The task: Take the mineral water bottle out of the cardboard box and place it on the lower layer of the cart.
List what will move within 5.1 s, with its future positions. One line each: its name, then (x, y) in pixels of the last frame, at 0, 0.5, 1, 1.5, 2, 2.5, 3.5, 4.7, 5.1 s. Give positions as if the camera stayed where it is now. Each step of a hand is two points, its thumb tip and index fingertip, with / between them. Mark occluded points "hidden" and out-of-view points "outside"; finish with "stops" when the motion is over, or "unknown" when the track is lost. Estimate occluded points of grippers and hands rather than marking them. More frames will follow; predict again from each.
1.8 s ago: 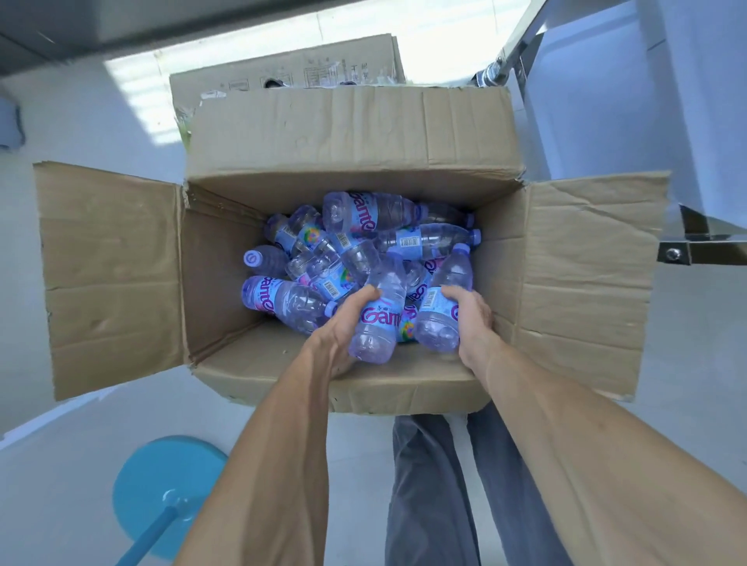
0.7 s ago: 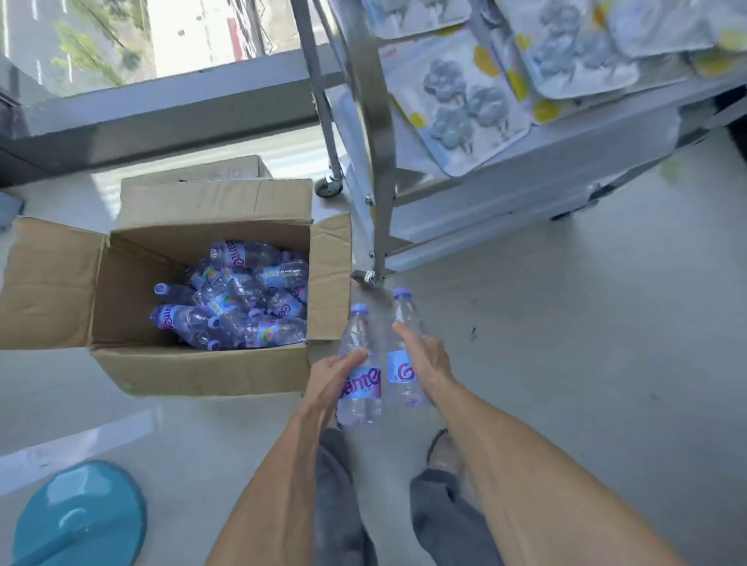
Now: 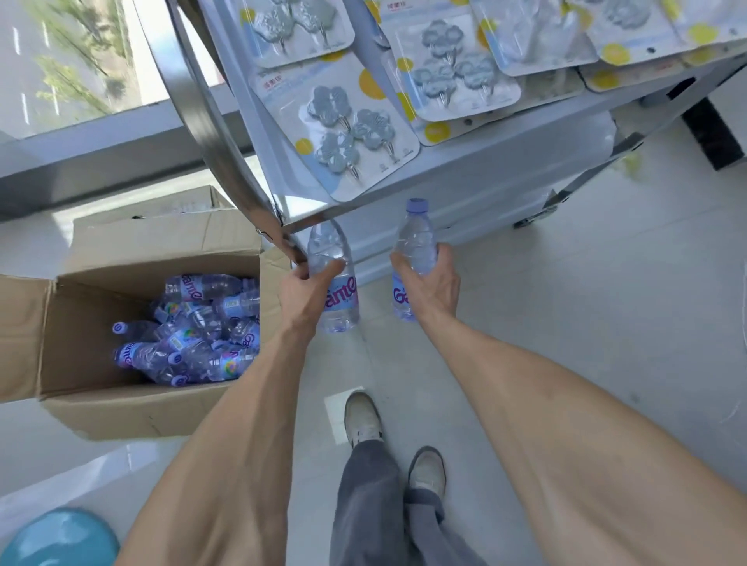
clear water bottle with blue label: (334, 278) (323, 208) (319, 160) (315, 130) (307, 115) (300, 97) (294, 75) (298, 91) (298, 91)
clear water bottle with blue label: (413, 257) (379, 185) (345, 147) (350, 114) (343, 98) (337, 87) (329, 65) (335, 81) (335, 81)
left hand: (339, 262)/(330, 266) (334, 192)/(321, 185) (313, 138)/(316, 140) (325, 138)/(306, 127) (310, 122)/(296, 110) (304, 105)/(294, 93) (296, 95)/(283, 93) (323, 186)/(322, 172) (261, 265)/(265, 257)
right hand: (396, 252)/(422, 257) (360, 179)/(394, 172) (341, 124)/(358, 108) (343, 142)/(369, 112) (337, 122)/(357, 105) (332, 112)/(353, 91) (326, 102)/(352, 86) (362, 176)/(363, 157) (316, 259)/(309, 253)

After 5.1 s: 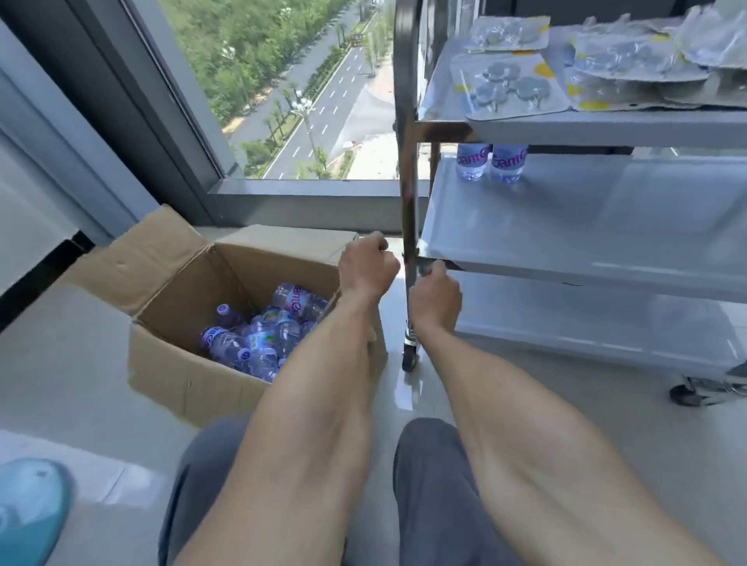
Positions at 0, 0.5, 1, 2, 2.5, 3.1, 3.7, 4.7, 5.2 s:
clear water bottle with blue label: hidden hidden hidden (247, 348) (229, 302) (306, 378) (429, 376) (454, 271) (471, 191)
clear water bottle with blue label: (300, 302) (300, 302) (300, 302) (283, 283) (270, 270) (380, 352) (509, 380) (523, 281) (517, 201)
left hand: (377, 256)/(384, 254) (246, 313)/(241, 315) (246, 336)/(235, 333) (259, 343)/(238, 339) (222, 291)/(225, 295) (276, 380)/(321, 360) (412, 396)/(448, 377) (468, 274)/(457, 264) (479, 205)/(466, 187)
right hand: (430, 282)/(425, 275) (289, 265)/(286, 259) (302, 326)/(303, 313) (288, 303)/(289, 287) (274, 255)/(295, 274) (382, 377)/(359, 361) (531, 389)/(488, 380) (507, 285)/(532, 281) (501, 212)/(529, 197)

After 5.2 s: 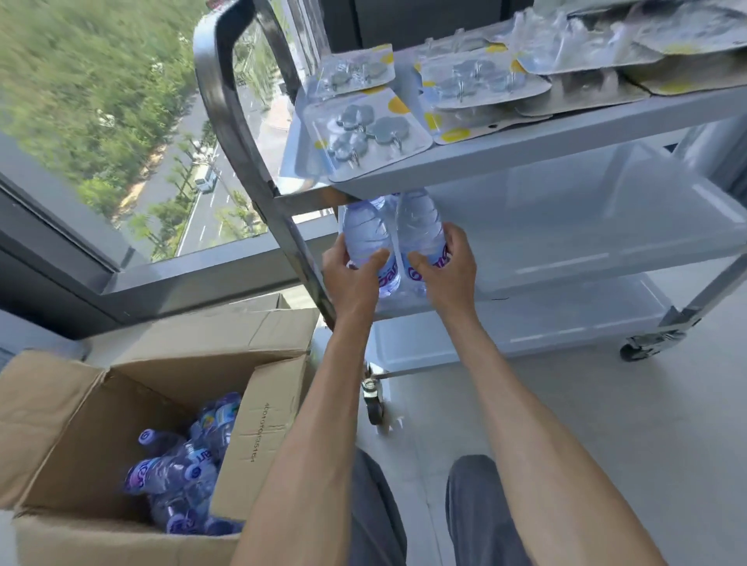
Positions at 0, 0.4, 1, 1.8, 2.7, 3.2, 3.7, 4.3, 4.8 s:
clear water bottle with blue label: (371, 243) (376, 233) (375, 198) (373, 198) (371, 213) stops
clear water bottle with blue label: (423, 237) (419, 203) (416, 191) (408, 189) (407, 208) stops
clear water bottle with blue label: hidden hidden hidden hidden hidden hidden hidden (241, 495) (218, 456)
left hand: (385, 254)/(366, 237) (387, 240)/(361, 222) (392, 205)/(364, 201) (381, 232)/(366, 214) (374, 236)/(361, 231) (335, 302)/(344, 293) (193, 448)/(195, 446) (244, 516)/(233, 485) (215, 437)/(198, 454)
right hand: (410, 253)/(432, 230) (408, 212)/(438, 185) (409, 220)/(441, 189) (408, 222)/(428, 198) (416, 239)/(427, 219) (390, 304)/(391, 289) (218, 398)/(208, 386) (254, 436)/(251, 420) (253, 413)/(251, 402)

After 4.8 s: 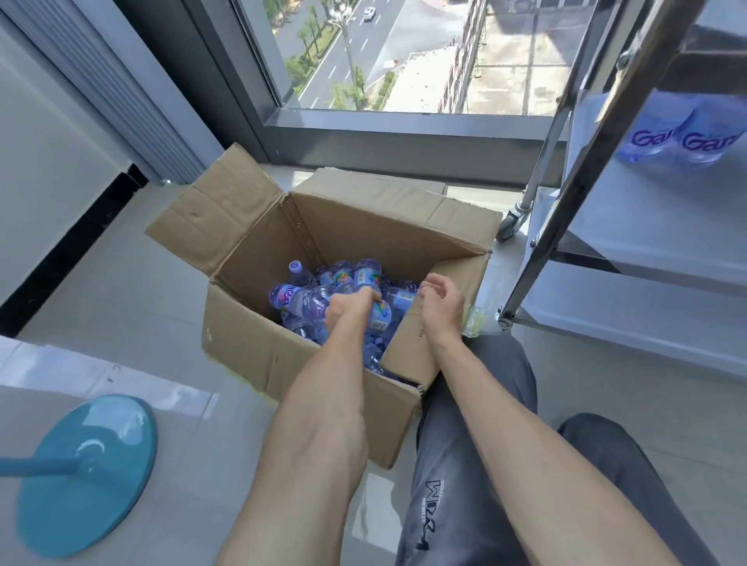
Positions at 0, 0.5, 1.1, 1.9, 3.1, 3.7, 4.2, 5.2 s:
clear water bottle with blue label: (376, 313) (409, 284) (614, 414) (691, 261) (658, 146) stops
clear water bottle with blue label: (300, 301) (300, 301) (300, 301) (300, 301) (300, 301) (300, 301) (299, 301) (462, 279)
left hand: (382, 296)/(356, 303) (378, 295)/(388, 307) (572, 407)/(618, 438) (699, 329)/(671, 295) (669, 195)/(654, 179) (358, 289)/(352, 285) (338, 295)/(334, 296) (452, 246)/(447, 264)
right hand: (425, 290)/(424, 280) (433, 243)/(430, 253) (677, 386)/(682, 366) (718, 256)/outside (729, 262)/(718, 242) (431, 288)/(420, 272) (408, 309)/(408, 302) (447, 321)/(487, 266)

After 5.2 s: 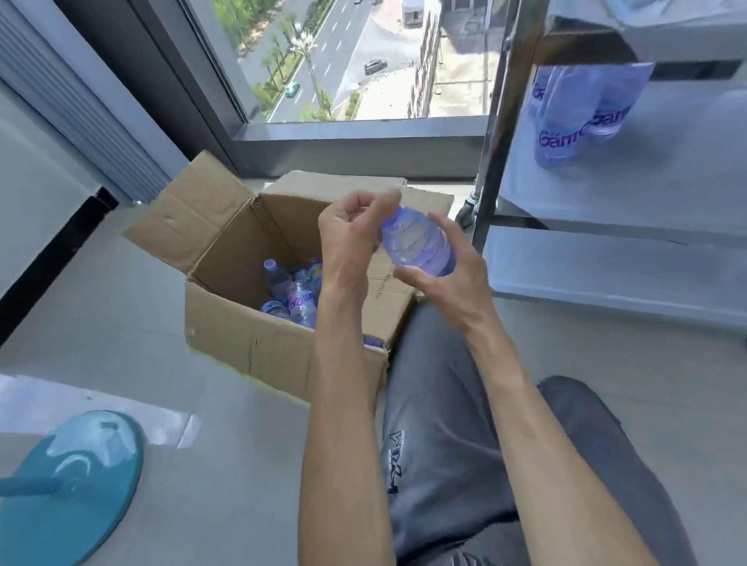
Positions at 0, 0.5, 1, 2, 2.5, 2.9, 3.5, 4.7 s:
clear water bottle with blue label: (416, 240) (577, 264) (626, 202) (626, 131) (622, 129) (621, 123) stops
clear water bottle with blue label: hidden hidden hidden hidden hidden (343, 277) (343, 277) (325, 269)
left hand: (395, 198)/(393, 214) (535, 300)/(564, 324) (615, 267)/(582, 266) (576, 138)/(554, 122) (571, 140)/(553, 121) (516, 187)/(531, 179) (326, 293)/(319, 298) (325, 243)/(318, 256)
right hand: (400, 267)/(431, 222) (636, 245)/(606, 250) (601, 204)/(644, 190) (611, 162)/(649, 137) (604, 150)/(639, 139) (591, 211)/(587, 199) (368, 262)/(363, 252) (359, 286)/(371, 257)

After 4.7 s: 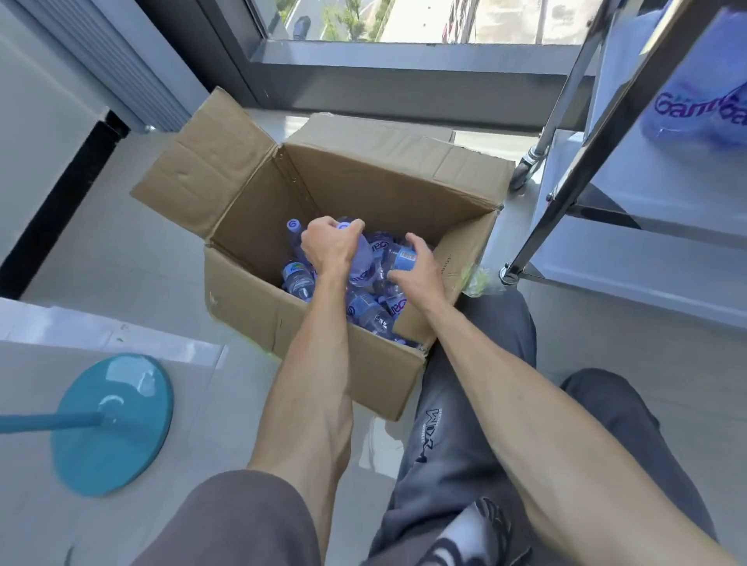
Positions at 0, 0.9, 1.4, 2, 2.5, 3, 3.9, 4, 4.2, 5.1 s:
clear water bottle with blue label: (354, 251) (647, 273) outside (725, 121) (716, 114) stops
clear water bottle with blue label: hidden hidden hidden hidden hidden (414, 268) (398, 265) (392, 261) (345, 238) (661, 302)
left hand: (356, 223)/(347, 237) (588, 285)/(627, 331) outside/(739, 241) (722, 168)/(708, 134) (627, 192)/(655, 172) (377, 276)/(370, 277) (405, 258)/(383, 262) (391, 249)/(363, 254) (344, 219)/(318, 230) (569, 288)/(589, 321)
right hand: (391, 275)/(407, 240) (733, 246)/(648, 248) outside outside (737, 234)/(735, 209) (448, 271)/(435, 254) (447, 273)/(437, 259) (448, 271)/(438, 256) (437, 258)/(437, 241) (680, 267)/(691, 257)

